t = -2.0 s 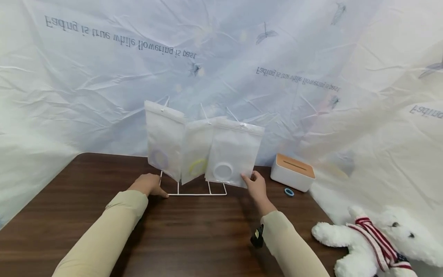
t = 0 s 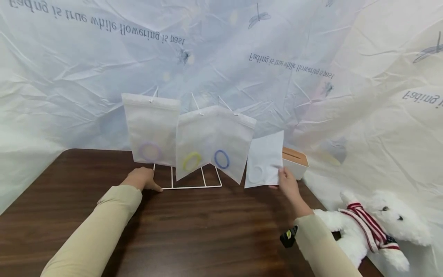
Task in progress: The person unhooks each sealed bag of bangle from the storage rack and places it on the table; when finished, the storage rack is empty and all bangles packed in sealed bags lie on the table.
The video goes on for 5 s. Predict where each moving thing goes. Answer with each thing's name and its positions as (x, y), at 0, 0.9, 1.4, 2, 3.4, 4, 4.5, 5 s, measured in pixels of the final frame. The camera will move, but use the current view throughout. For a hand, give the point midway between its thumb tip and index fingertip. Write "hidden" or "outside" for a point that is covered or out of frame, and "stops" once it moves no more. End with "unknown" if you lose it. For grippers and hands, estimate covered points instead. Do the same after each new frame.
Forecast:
sealed bag with white bangle: (265, 160) (252, 176) (244, 170) stops
sealed bag with blue bangle: (232, 145) (232, 145) (232, 145) (233, 144) (265, 176) (285, 224) (286, 226) (288, 229)
right hand: (281, 171) (270, 178) (256, 155) (239, 165) (291, 192) (313, 231) unknown

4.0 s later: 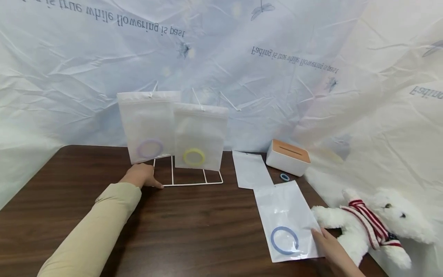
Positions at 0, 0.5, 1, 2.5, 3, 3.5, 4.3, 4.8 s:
sealed bag with yellow bangle: (200, 137) (200, 137) (200, 137) (205, 144) (209, 148) (212, 153) (230, 220) (237, 230)

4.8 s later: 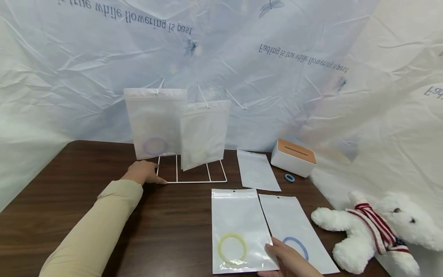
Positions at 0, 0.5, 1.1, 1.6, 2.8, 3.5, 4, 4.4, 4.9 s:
sealed bag with pale translucent bangle: (204, 134) (204, 134) (204, 134) (204, 134) (210, 153) (193, 221) (186, 230) stops
right hand: (268, 247) (277, 235) (234, 178) (226, 142) (229, 168) (209, 219) (204, 243) (218, 234) (226, 178)

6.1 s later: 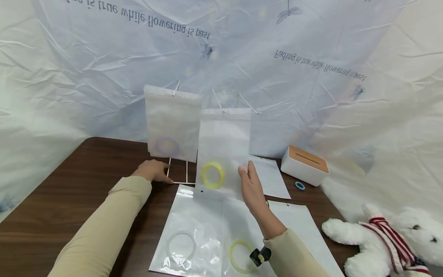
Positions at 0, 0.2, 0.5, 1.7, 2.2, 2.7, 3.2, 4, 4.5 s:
sealed bag with yellow bangle: (224, 153) (222, 155) (202, 194) (141, 231) stops
sealed bag with purple bangle: (173, 125) (173, 125) (173, 125) (173, 125) (173, 125) (173, 125) (173, 125) (169, 125) (166, 133)
left hand: (169, 175) (170, 175) (170, 174) (170, 175) (169, 175) (169, 175) (151, 148) (140, 141) (128, 142)
right hand: (240, 165) (240, 167) (223, 191) (158, 235) (204, 190) (228, 184) stops

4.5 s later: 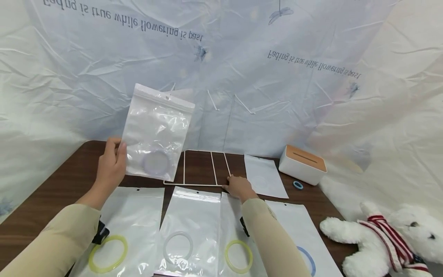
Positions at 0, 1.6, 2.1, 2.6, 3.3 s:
sealed bag with purple bangle: (156, 133) hidden (142, 170) stops

